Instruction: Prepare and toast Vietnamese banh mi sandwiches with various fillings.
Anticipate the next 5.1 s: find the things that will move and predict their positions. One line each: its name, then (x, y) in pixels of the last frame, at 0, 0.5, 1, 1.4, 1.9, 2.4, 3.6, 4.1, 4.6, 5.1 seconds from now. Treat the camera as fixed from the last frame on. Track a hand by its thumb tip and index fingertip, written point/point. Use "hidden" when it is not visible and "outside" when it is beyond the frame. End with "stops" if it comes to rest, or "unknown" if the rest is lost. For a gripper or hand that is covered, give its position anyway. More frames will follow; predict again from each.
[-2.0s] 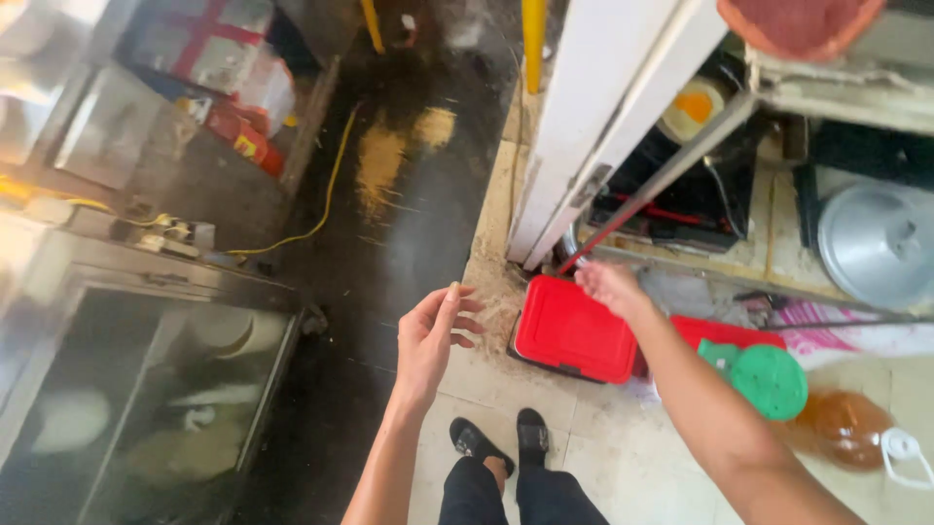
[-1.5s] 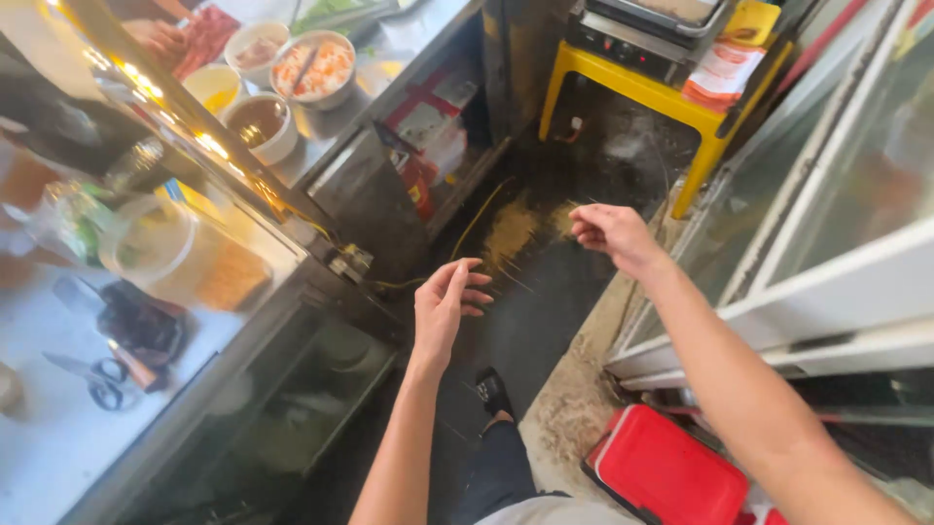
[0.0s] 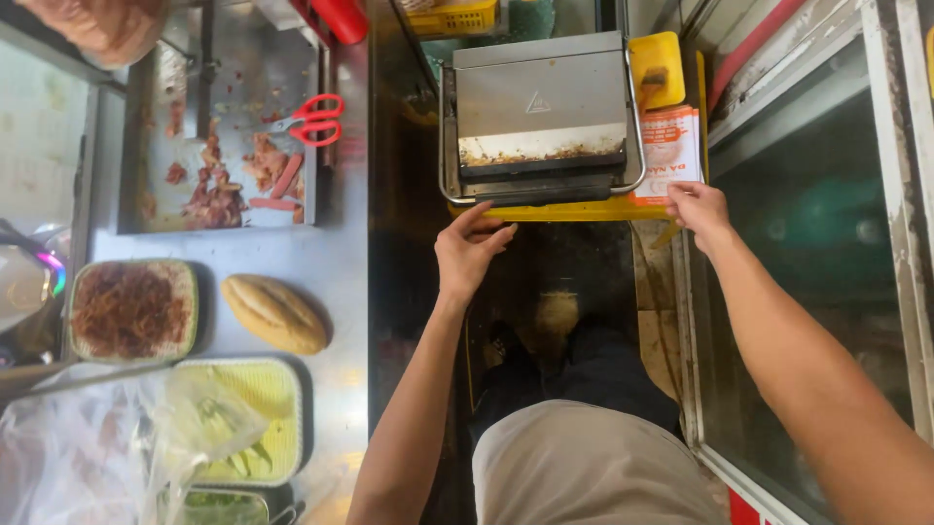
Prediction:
white and orange paper sandwich bag: (667, 153) (660, 161) (648, 160) (673, 146) (629, 224) (683, 499) (352, 515) (452, 383) (482, 249) (458, 171)
metal tongs: (280, 515) (280, 515) (280, 515) (280, 515) hidden hidden outside (413, 309) (567, 304) (535, 254)
steel sandwich press with hinged lid: (540, 117) (540, 117) (540, 117) (540, 117) (540, 117) (540, 117) (540, 117) (540, 117) (518, 140) (519, 100)
left hand: (507, 227)/(490, 204) (549, 178)/(548, 172) (598, 160)/(595, 153) (589, 163)/(581, 153) (647, 265)/(647, 246) (672, 432)/(676, 431) outside/(341, 519) (441, 401)/(435, 392) (470, 253)/(467, 239) (433, 155)/(435, 145)
right hand: (668, 189)/(667, 188) (669, 200)/(688, 199) (666, 199)/(677, 199) (695, 161)/(698, 154) (689, 239)/(676, 225) (728, 478)/(737, 471) outside (440, 377)/(434, 357) (583, 335)/(571, 334) (543, 273)/(537, 274)

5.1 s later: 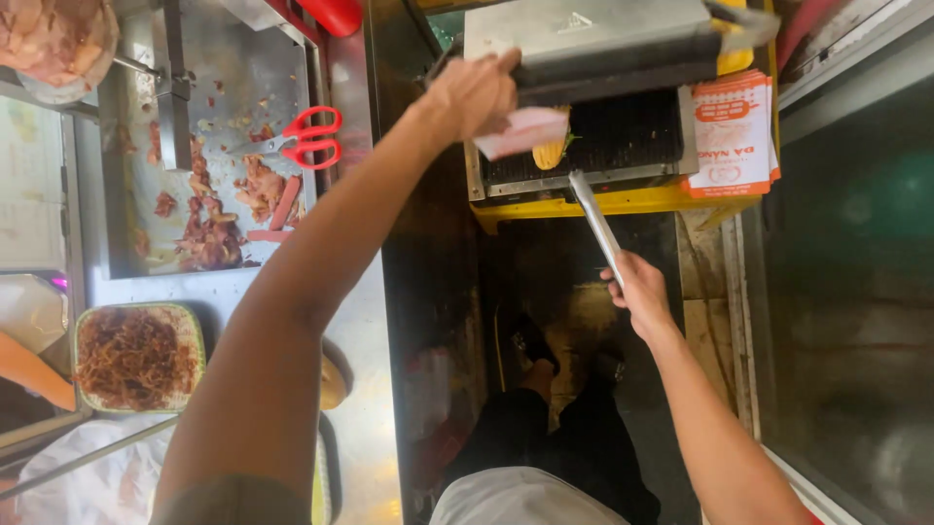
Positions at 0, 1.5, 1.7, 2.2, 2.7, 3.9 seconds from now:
white and orange paper sandwich bag: (522, 133) (541, 254) (541, 267) (362, 224) (207, 381) outside
metal tongs: (598, 229) (828, 248) (784, 225) (608, 234) (422, 299) outside
steel sandwich press with hinged lid: (591, 36) (586, 126) (588, 137) (478, 284) stops
flat toasted banh mi with grill ridges: (550, 150) (790, 162) (715, 151) (473, 261) (345, 361) outside
left hand: (496, 114)/(498, 100) (530, 257)/(523, 252) (529, 252)/(525, 248) (371, 265)/(388, 286) (331, 399)/(307, 409) outside/(287, 517)
right hand: (619, 257)/(608, 257) (848, 294)/(827, 278) (824, 261)/(799, 243) (682, 209)/(649, 203) (469, 292)/(447, 275) outside/(9, 366)

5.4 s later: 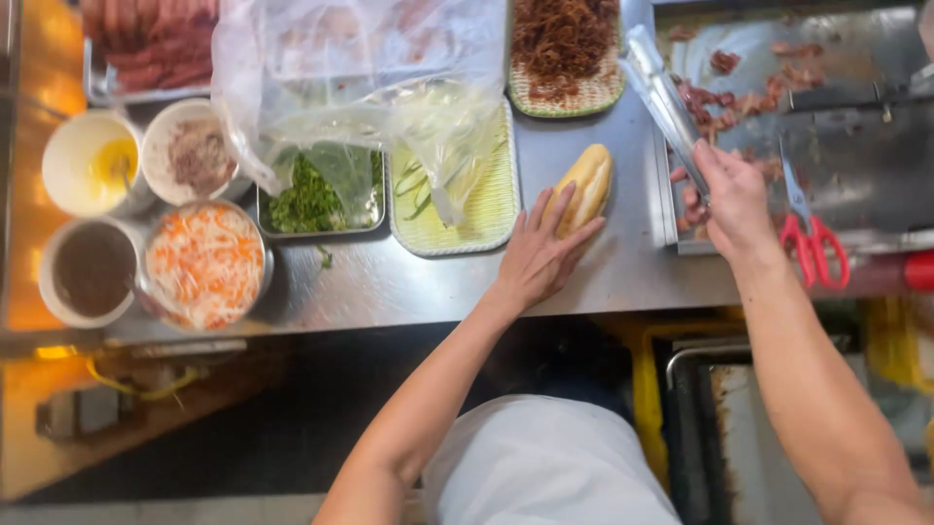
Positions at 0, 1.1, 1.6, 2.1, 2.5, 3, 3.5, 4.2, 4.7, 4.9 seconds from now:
metal tongs: (665, 109) (655, 322) (661, 374) (601, 486) outside outside outside outside outside outside
plump filled baguette: (581, 191) (599, 215) (650, 265) (652, 364) outside outside outside outside outside outside
left hand: (581, 258)/(599, 215) (582, 281)/(603, 258) (594, 288)/(636, 253) (598, 446)/(656, 393) outside outside outside outside outside outside
right hand: (706, 143)/(683, 165) (663, 363)/(660, 341) (646, 432)/(645, 406) outside/(579, 507) outside outside outside outside outside outside

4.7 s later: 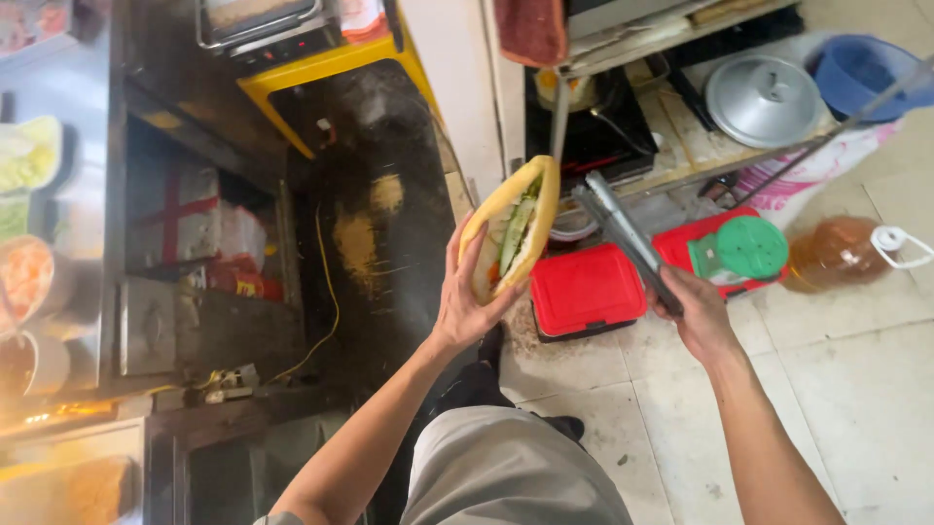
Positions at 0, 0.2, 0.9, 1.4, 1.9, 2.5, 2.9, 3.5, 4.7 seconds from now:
metal tongs: (630, 242) (515, 274) (211, 164) (148, 75) (73, 78) (60, 92) stops
steel sandwich press with hinged lid: (260, 17) (260, 17) (260, 17) (260, 17) (260, 17) (260, 17) outside outside outside
plump filled baguette: (509, 226) (375, 244) (155, 164) (78, 124) (28, 109) (108, 5) (271, 34) (297, 16) hidden
left hand: (520, 287)/(483, 220) (405, 287)/(351, 243) (129, 182)/(135, 167) (73, 123)/(90, 120) (15, 109)/(32, 108) (99, 4)/(114, 10) (265, 69)/(262, 60) outside (163, 11)/outside
right hand: (665, 271)/(651, 284) (561, 290)/(552, 302) (255, 180)/(257, 177) (181, 80)/(186, 77) (105, 87)/(96, 69) (134, 25)/(143, 7) (270, 48)/(288, 46) (298, 34)/(310, 33) (200, 19)/(205, 24)

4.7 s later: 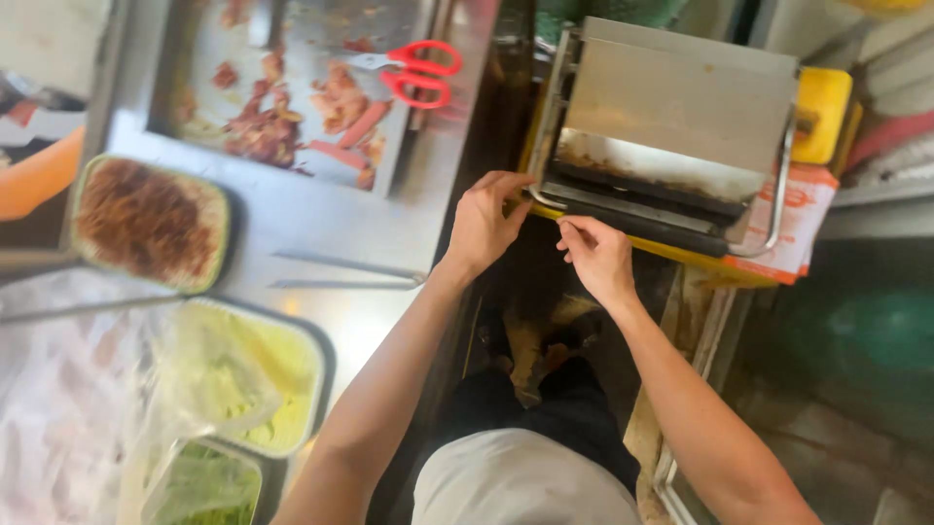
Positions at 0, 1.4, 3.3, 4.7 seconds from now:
metal tongs: (353, 273) outside hidden outside
left hand: (524, 209)/(526, 182) outside outside outside
right hand: (563, 228)/(558, 221) outside outside outside

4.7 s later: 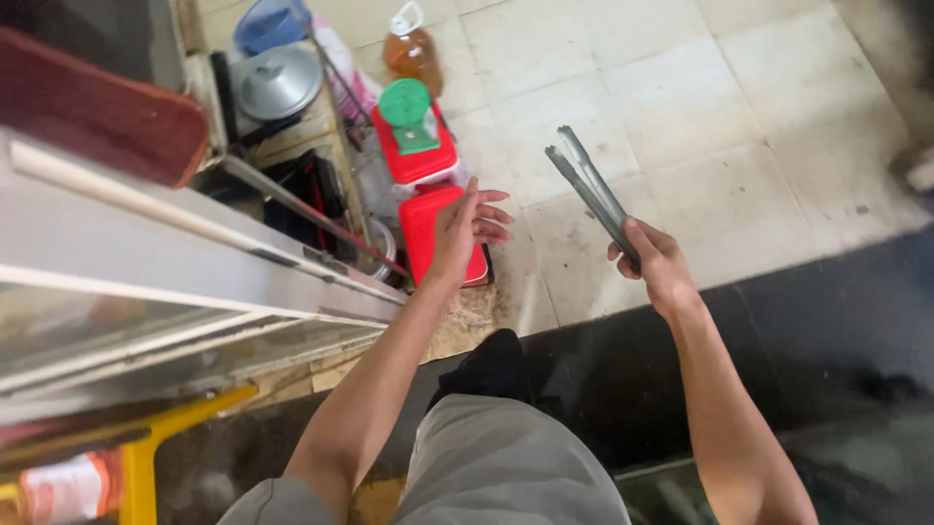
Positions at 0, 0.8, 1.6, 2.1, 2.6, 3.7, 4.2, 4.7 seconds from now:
metal tongs: (593, 193) outside outside (292, 26) (288, 43) (277, 60) (260, 39) (272, 53)
fried egg: hidden hidden (280, 5) (280, 5) (280, 5) (271, 36) (269, 38) (272, 50)
left hand: (469, 184)/(504, 200) (375, 19)/(355, 44) (272, 31)/(293, 51) (260, 28)/(285, 50) (256, 44)/(290, 60) (253, 51)/(282, 65) stops
right hand: (632, 219)/(614, 237) outside outside (307, 5)/(287, 7) (302, 18)/(285, 24) (287, 35)/(275, 40) (264, 14)/(264, 19) (275, 29)/(274, 36)

